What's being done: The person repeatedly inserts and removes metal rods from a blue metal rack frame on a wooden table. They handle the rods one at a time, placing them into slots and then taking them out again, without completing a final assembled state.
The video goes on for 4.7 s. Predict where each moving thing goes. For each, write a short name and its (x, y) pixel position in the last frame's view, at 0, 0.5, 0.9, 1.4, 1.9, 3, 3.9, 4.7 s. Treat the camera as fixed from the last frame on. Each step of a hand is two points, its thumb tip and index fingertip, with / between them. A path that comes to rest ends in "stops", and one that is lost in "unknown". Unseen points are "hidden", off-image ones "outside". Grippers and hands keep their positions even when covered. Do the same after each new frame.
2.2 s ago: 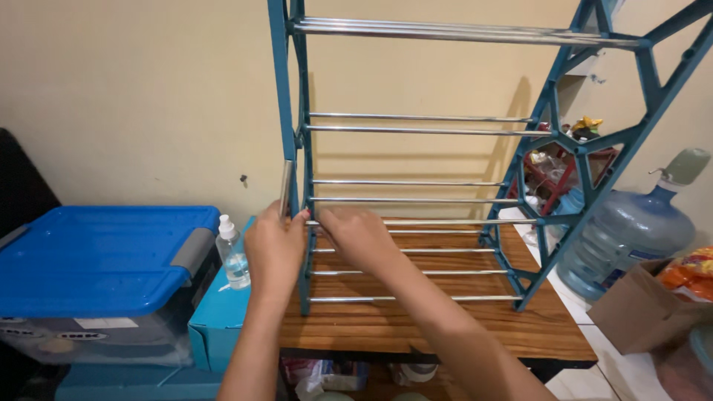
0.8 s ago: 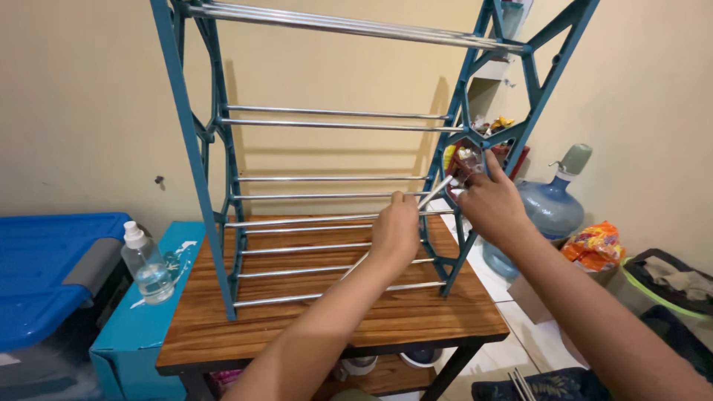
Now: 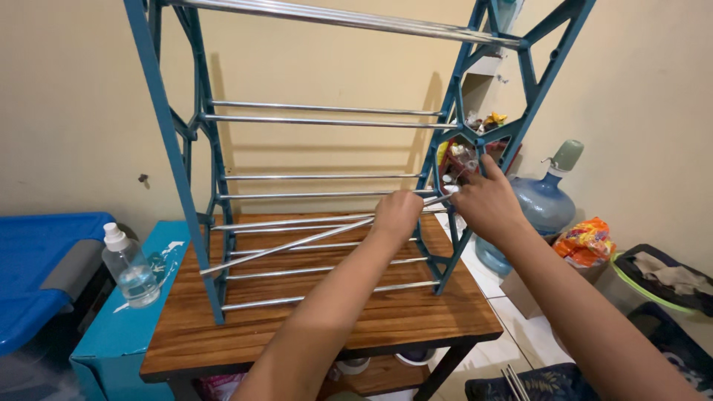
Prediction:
silver metal rod: (336, 231) (396, 229) (427, 214) (547, 334) outside outside hidden hidden
left hand: (408, 208)/(411, 211) (435, 140)/(429, 163) (422, 183)/(420, 193) (534, 327)/(535, 315) outside outside (472, 269)/(476, 243) (427, 219)/(426, 211)
right hand: (464, 204)/(468, 210) (423, 203)/(420, 205) (434, 223)/(427, 226) (555, 347)/(552, 342) outside outside (479, 280)/(482, 250) (450, 214)/(449, 217)

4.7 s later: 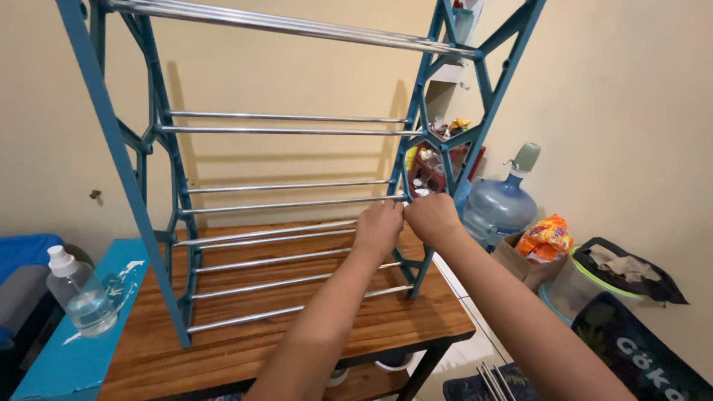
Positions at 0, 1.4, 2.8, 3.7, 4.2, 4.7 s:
left hand: (399, 224)/(397, 216) (400, 221)/(399, 224) (395, 222)/(397, 224) (403, 221)/(402, 221) (402, 223)/(401, 217) (406, 219)/(404, 230)

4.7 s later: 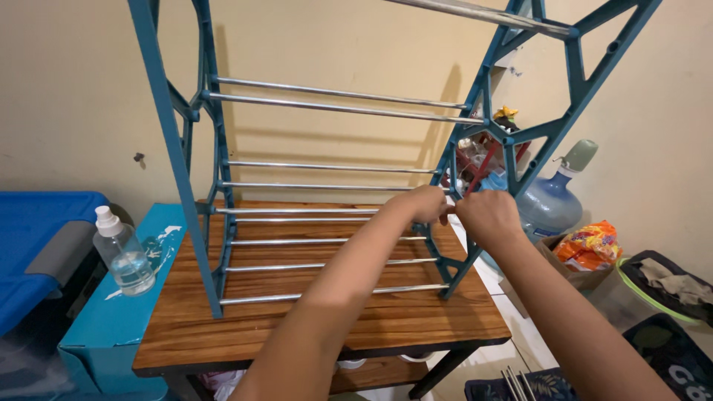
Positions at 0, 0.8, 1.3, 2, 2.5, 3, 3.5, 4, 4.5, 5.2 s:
silver metal rod: (336, 212) (337, 212) (339, 213) (331, 212) (345, 218) (378, 242) (471, 317) outside outside outside
left hand: (449, 212)/(446, 223) (447, 215)/(449, 215) (441, 216)/(444, 214) (444, 220)/(446, 212) (431, 235)/(436, 231) (460, 306)/(467, 304) outside outside outside outside
right hand: (464, 219)/(473, 223) (478, 216)/(475, 219) (469, 212)/(472, 217) (471, 212)/(458, 212) (477, 213)/(472, 214) (402, 252)/(396, 247) (476, 328)/(466, 323) outside outside outside/(548, 398)

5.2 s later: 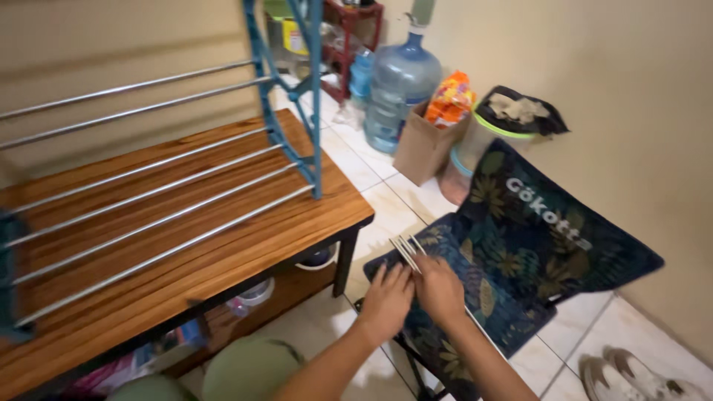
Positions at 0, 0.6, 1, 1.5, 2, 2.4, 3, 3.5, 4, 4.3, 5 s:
silver metal rod: (178, 248) (178, 248) (186, 251) (180, 253) (188, 255) (199, 252) (199, 254) (197, 251) (189, 275) (243, 279) (315, 223)
left hand: (404, 298)/(412, 275) (219, 248)/(214, 226) (178, 256)/(172, 249) (87, 298)/(70, 282) (207, 255)/(193, 237) (267, 216)/(265, 206) (291, 202)/(282, 206) (288, 206)/(278, 198) (274, 207)/(269, 213) (274, 180)/(285, 190) (252, 161)/(268, 151)
right hand: (416, 272)/(414, 259) (260, 235)/(235, 211) (183, 252)/(176, 240) (166, 254)/(166, 245) (222, 231)/(220, 221) (294, 197)/(315, 187) (301, 180)/(307, 177) (299, 180)/(305, 177) (298, 182)/(306, 178) (292, 202)/(300, 196) (306, 233)/(302, 231)

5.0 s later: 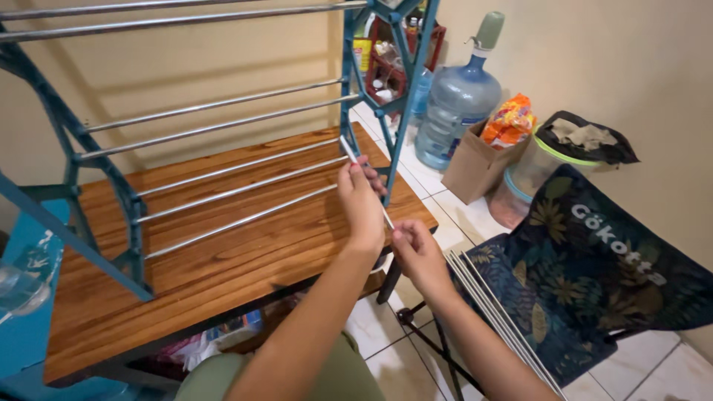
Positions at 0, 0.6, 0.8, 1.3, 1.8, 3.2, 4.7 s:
silver metal rod: (391, 226) (495, 281) (501, 304) (494, 324) (507, 317) hidden hidden
left hand: (356, 165)/(368, 158) (494, 270)/(488, 258) (498, 292)/(486, 281) (493, 312)/(491, 310) (477, 298)/(477, 279) (331, 179)/(334, 177) (352, 183)/(349, 182)
right hand: (395, 231)/(390, 229) (498, 286)/(496, 279) (494, 297)/(493, 287) (484, 313)/(485, 300) (483, 291)/(483, 272) (367, 182)/(373, 173) (370, 181)/(375, 170)

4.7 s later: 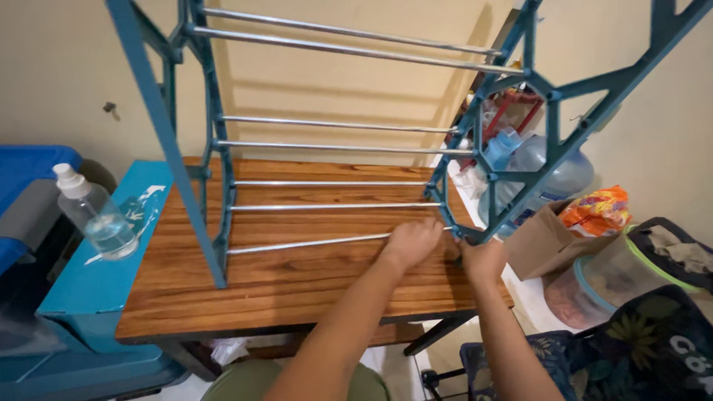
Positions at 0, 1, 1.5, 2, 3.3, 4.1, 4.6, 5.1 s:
silver metal rod: (343, 239) (337, 238) (334, 237) (372, 266) (567, 396) outside outside hidden
left hand: (437, 234)/(433, 231) (444, 230)/(440, 228) (437, 233)/(427, 235) (478, 309)/(472, 307) outside/(613, 398) outside outside/(558, 388) (462, 312)/(484, 285)
right hand: (457, 238)/(465, 228) (457, 238)/(465, 229) (457, 240)/(465, 233) (487, 263)/(481, 260) outside outside outside/(568, 391) (495, 313)/(496, 288)

